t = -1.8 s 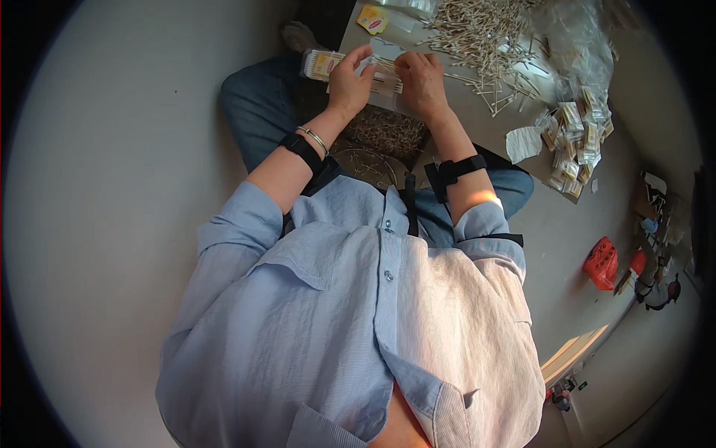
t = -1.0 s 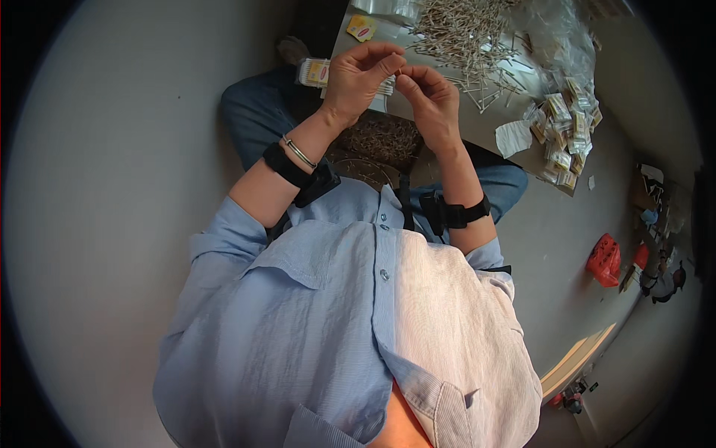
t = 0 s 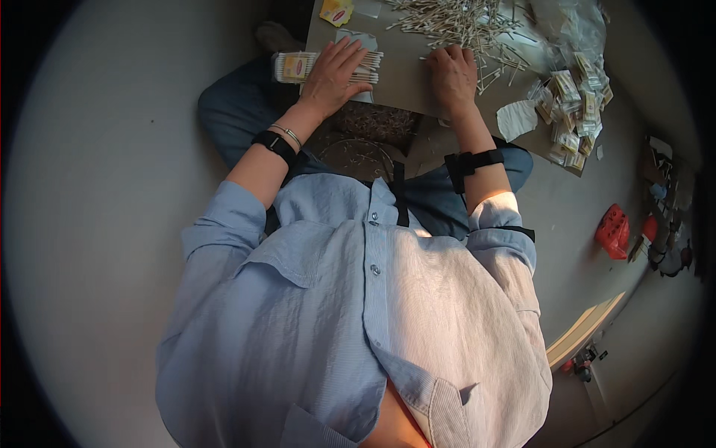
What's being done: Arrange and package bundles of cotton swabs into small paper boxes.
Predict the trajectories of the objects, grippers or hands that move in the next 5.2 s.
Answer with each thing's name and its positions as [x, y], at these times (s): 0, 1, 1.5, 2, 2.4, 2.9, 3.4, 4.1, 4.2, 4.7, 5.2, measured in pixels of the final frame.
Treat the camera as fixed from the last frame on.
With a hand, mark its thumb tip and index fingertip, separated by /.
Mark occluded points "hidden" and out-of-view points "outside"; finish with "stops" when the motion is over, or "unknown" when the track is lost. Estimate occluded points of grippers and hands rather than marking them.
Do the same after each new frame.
left hand: [368, 88]/[366, 48] [337, 62]/[338, 37] [336, 60]/[340, 39] [344, 57]/[346, 36] [334, 53]/[341, 35] [341, 53]/[346, 34] [345, 53]/[350, 37] [356, 55]/[358, 38] [348, 54]/[350, 39] [342, 111]/[356, 84] [347, 106]/[355, 76]
right hand: [432, 62]/[432, 59] [368, 67]/[366, 59] [366, 70]/[369, 66] [360, 75]/[365, 48] [344, 96]/[356, 57] [369, 59]/[382, 35] [358, 68]/[361, 43] [359, 87]/[367, 52] [353, 90]/[367, 51] stops

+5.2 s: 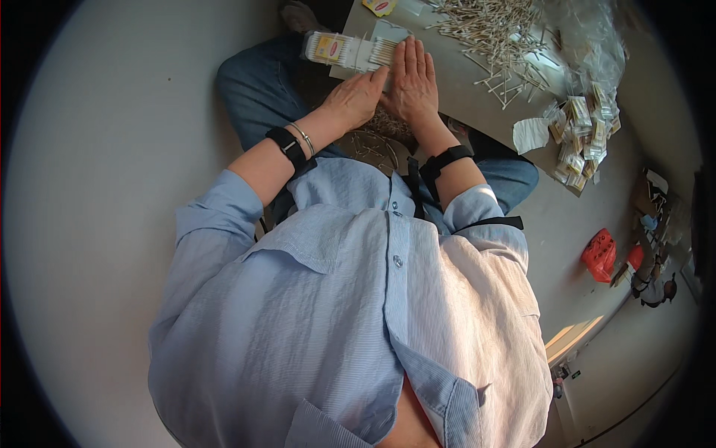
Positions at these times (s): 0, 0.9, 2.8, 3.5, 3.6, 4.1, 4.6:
left hand: [372, 94]/[385, 66] [385, 88]/[387, 57] [392, 75]/[393, 46] [388, 74]/[389, 49] [386, 75]/[383, 48] [381, 58]/[385, 29] [373, 48]/[381, 30]

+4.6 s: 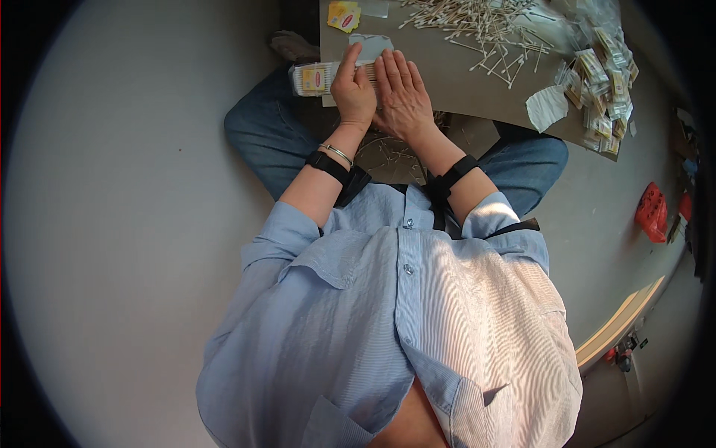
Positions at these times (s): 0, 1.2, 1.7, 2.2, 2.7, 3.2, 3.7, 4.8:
left hand: [358, 66]/[359, 45] [358, 59]/[360, 45] [354, 63]/[356, 42] [350, 62]/[355, 45] [346, 62]/[351, 45] stops

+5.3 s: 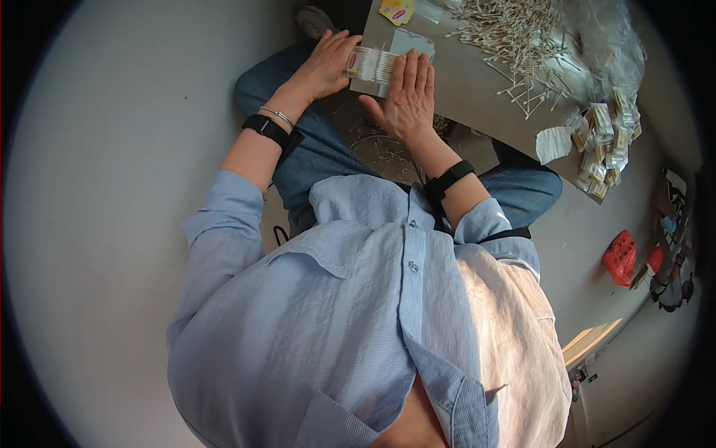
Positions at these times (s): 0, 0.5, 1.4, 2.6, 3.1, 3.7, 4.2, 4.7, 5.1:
clear swab packet with yellow label: [355, 63] [356, 61] [354, 61] [349, 55] [336, 49] [348, 51] stops
aligned bundle of cotton swabs: [386, 68] [372, 65] [368, 63] hidden hidden hidden hidden hidden hidden
left hand: [346, 75]/[361, 37] [347, 72]/[363, 37] [335, 40]/[351, 32] [340, 42]/[350, 45] [335, 36]/[345, 43] [338, 38]/[346, 45] [334, 38]/[349, 46] [327, 33]/[350, 42] [332, 38]/[348, 31]
right hand: [363, 98]/[405, 57] [353, 94]/[394, 53] [339, 93]/[386, 51] [333, 65]/[372, 28] [326, 62]/[355, 26] [346, 62]/[366, 28] unknown

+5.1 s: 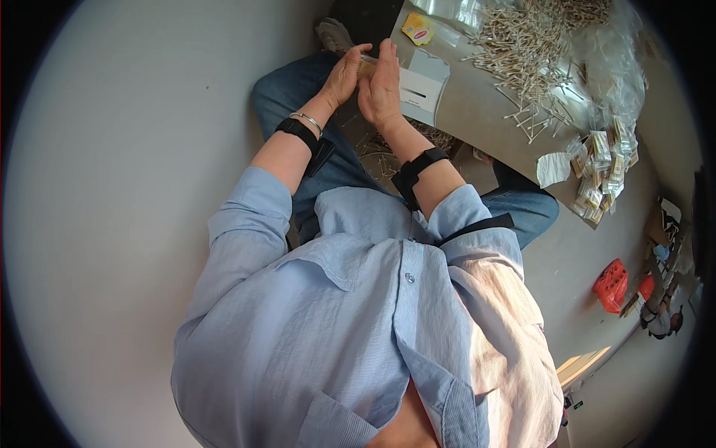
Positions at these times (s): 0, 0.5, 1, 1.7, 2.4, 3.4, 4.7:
loose bunch of cotton swabs: hidden [527, 125] [511, 100] [457, 82] [443, 78] [459, 93] [453, 99]
left hand: [355, 50]/[369, 46] [347, 49]/[345, 43] [437, 110]/[455, 100] [438, 107]/[444, 73] [437, 92]/[436, 61] [436, 96]/[448, 71] [431, 101]/[452, 80]
right hand: [366, 76]/[388, 43] [442, 102]/[462, 75] [497, 108]/[509, 101] [457, 99]/[459, 90] [439, 80]/[444, 80] [463, 138]/[466, 132] [491, 90]/[490, 85]

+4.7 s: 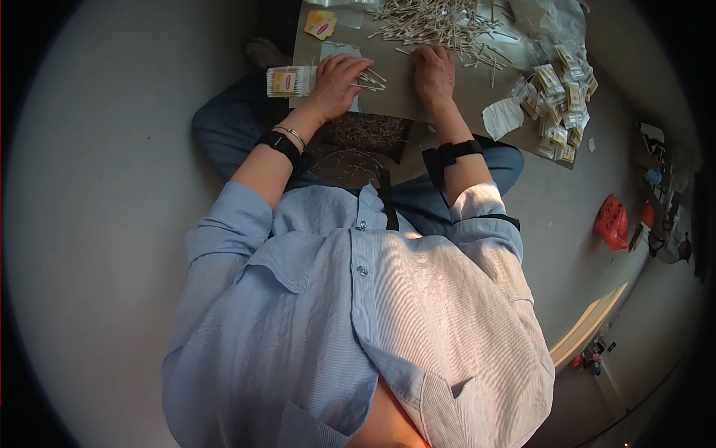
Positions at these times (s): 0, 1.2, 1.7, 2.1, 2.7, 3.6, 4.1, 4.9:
loose bunch of cotton swabs: [369, 80] [363, 82] [362, 83] [359, 83] [365, 85] [365, 80] [349, 75] [355, 77]
left hand: [356, 89]/[369, 61] [362, 91]/[348, 56] [362, 92]/[350, 58] [363, 92]/[335, 50] [362, 93]/[360, 69] [363, 91]/[353, 57] [363, 89]/[329, 48] [358, 105]/[365, 87]
right hand: [415, 58]/[412, 54] [389, 76]/[388, 63] [389, 67]/[388, 56] [384, 60]/[386, 53] [388, 55]/[382, 46] [404, 69]/[405, 65] [369, 73]/[362, 56] [390, 67]/[391, 61]

